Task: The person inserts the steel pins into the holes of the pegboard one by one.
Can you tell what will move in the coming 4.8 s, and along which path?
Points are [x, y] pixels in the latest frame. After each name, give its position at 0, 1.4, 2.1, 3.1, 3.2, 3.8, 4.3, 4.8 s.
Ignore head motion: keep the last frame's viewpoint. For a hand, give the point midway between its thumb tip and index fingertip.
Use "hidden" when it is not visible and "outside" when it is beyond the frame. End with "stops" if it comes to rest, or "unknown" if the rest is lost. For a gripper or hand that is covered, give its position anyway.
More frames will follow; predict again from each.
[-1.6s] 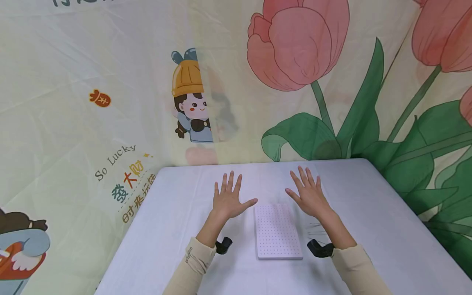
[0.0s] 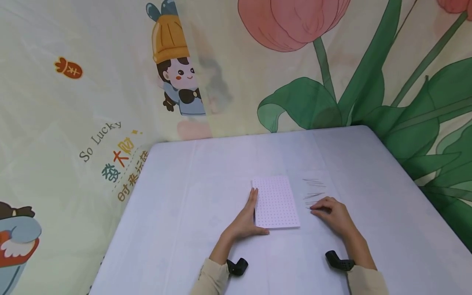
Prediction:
thin steel pin: [313, 211] [299, 208] [275, 220] stops
right hand: [311, 211] [298, 206] [276, 218] [289, 211] [297, 207] [311, 204] stops

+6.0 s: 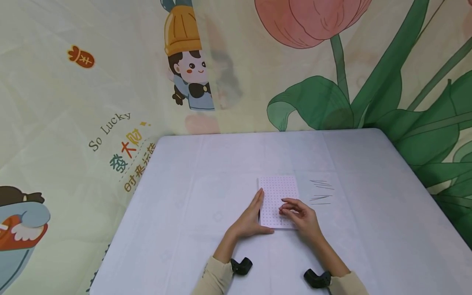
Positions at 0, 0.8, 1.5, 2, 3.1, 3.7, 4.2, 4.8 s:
thin steel pin: [322, 204] [322, 204] [322, 204] hidden [317, 204] [315, 202] [295, 198] [280, 211]
right hand: [282, 208] [279, 216] [279, 214] [308, 201] [316, 205] [314, 203] [294, 198] [281, 209]

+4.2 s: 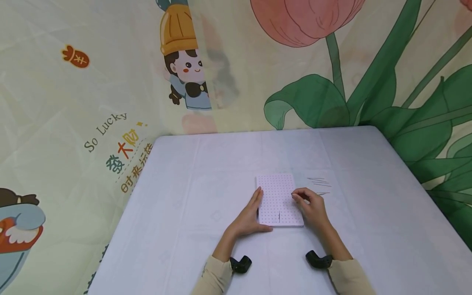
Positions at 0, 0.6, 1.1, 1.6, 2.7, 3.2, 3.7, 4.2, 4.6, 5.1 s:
thin steel pin: [293, 196] [278, 209] [278, 211] stops
right hand: [292, 196] [279, 207] [279, 209] [278, 212] [314, 195] [317, 197] [313, 200] [311, 201] [312, 202] [315, 206]

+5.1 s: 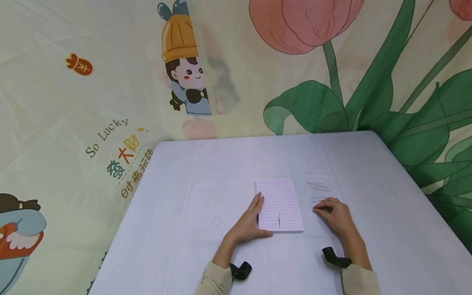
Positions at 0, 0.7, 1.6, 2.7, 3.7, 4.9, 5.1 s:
thin steel pin: [315, 208] [305, 200] [277, 213] stops
right hand: [315, 210] [305, 201] [278, 211] [288, 207] [316, 202] stops

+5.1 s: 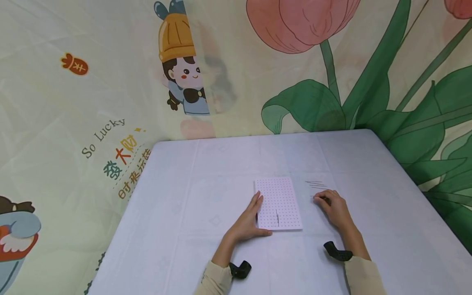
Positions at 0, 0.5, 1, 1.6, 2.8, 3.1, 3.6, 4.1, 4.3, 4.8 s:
thin steel pin: [315, 197] [287, 201] [277, 208] stops
thin steel pin: [319, 196] [319, 196] [319, 196] [319, 196] hidden hidden [316, 195] [315, 195] [312, 190] [281, 200]
right hand: [314, 198] [291, 195] [277, 205] [275, 207] [313, 190] [317, 192] [315, 196] [315, 195] [311, 190] [284, 194]

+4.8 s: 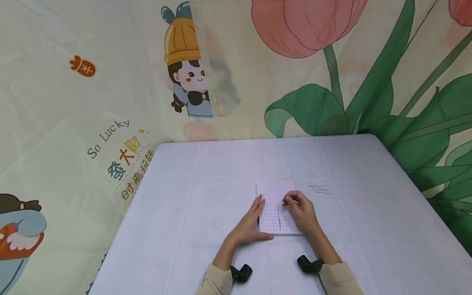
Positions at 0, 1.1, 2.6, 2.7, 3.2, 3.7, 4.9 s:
thin steel pin: [322, 193] [322, 193] [322, 193] [322, 193] [321, 192] [317, 189] [279, 205]
right hand: [286, 198] [277, 207] [321, 190] [321, 191] [320, 193] [315, 188] [278, 204]

